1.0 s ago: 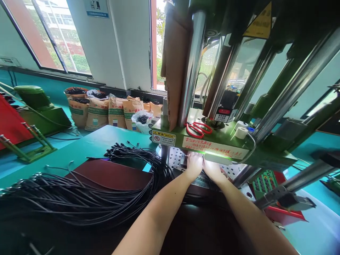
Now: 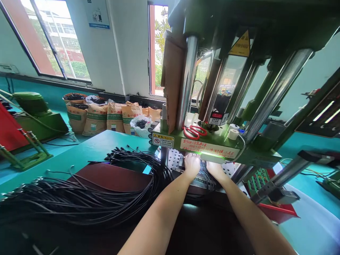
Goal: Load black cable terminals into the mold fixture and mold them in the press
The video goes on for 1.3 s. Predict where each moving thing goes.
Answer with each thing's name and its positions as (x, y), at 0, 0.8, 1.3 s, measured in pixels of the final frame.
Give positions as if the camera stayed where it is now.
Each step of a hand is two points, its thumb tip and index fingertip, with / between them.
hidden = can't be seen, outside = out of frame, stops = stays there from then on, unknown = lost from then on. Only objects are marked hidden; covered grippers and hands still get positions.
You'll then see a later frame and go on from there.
right hand: (205, 159)/(203, 156) (200, 160)/(200, 161) (201, 163)/(201, 164)

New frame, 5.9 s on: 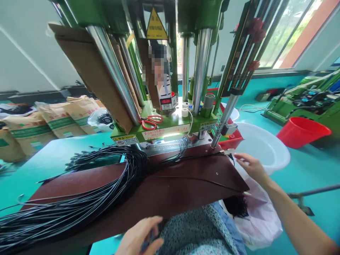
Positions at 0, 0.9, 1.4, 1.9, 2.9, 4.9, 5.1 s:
large bundle of black cables: (101, 198) (101, 198) (101, 198) (101, 198) (78, 198) hidden (84, 202)
small bunch of black cables with plugs: (205, 156) (204, 161) (198, 162) (180, 162) (179, 158) (196, 165) (196, 165)
left hand: (167, 230)/(169, 214) (190, 165)/(189, 165) (189, 165)/(189, 158) (149, 183)/(150, 178) (95, 193)/(94, 190) unknown
right hand: (237, 159)/(233, 156) (221, 154)/(217, 155) (196, 158)/(195, 159) (189, 163)/(189, 164) (177, 164)/(176, 169) (143, 187)/(143, 189) (142, 185)/(144, 188)

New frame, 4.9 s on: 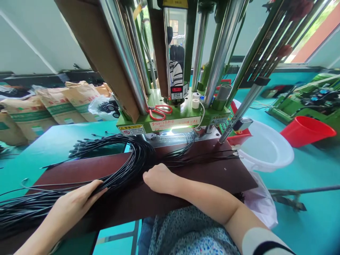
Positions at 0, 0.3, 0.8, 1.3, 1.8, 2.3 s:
large bundle of black cables: hidden (92, 190) (84, 191) (97, 176) (94, 179) hidden
right hand: (149, 179)/(149, 181) (149, 176)/(150, 180) (126, 192)/(108, 178) (116, 178)/(113, 171) (114, 180)/(111, 169) unknown

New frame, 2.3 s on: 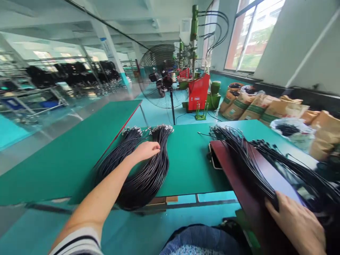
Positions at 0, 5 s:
left hand: (163, 148)/(163, 150) (263, 151)/(254, 146)

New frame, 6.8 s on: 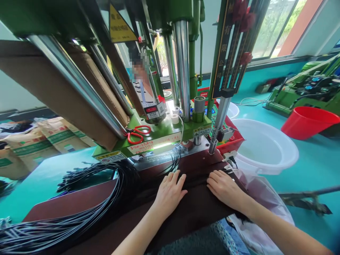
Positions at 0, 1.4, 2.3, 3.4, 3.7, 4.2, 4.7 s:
small bunch of black cables with plugs: (197, 181) (195, 215) (194, 217) (170, 224) (179, 218) (195, 216) (187, 212)
slotted metal fixture bar: hidden hidden hidden (183, 165) (203, 182) stops
left hand: (184, 188)/(186, 175) (196, 245)/(200, 247) (193, 193)/(198, 201) (173, 197)/(177, 199) (185, 195)/(186, 199) (208, 200)/(208, 206) (193, 190)/(194, 197)
right hand: (207, 184)/(210, 187) (181, 230)/(165, 221) (182, 194)/(173, 190) (195, 171)/(195, 168) (222, 201)/(209, 190) (209, 185)/(202, 178) (208, 188)/(202, 179)

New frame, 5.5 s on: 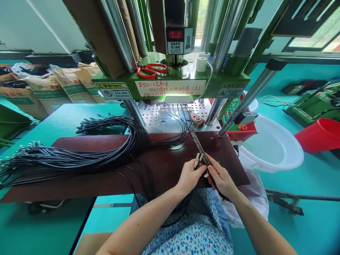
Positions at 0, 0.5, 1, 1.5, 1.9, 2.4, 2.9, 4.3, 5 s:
small bunch of black cables with plugs: (194, 176) (193, 178) (194, 181) (193, 179) (193, 180) (194, 180) (191, 183) (192, 188) (194, 187)
left hand: (208, 166)/(204, 171) (205, 162)/(200, 168) (204, 164)/(199, 173) (199, 158)/(197, 170) (198, 158)/(194, 171) (197, 158)/(193, 172) (200, 170)/(197, 169) (188, 180)/(185, 172) (182, 195)/(183, 198)

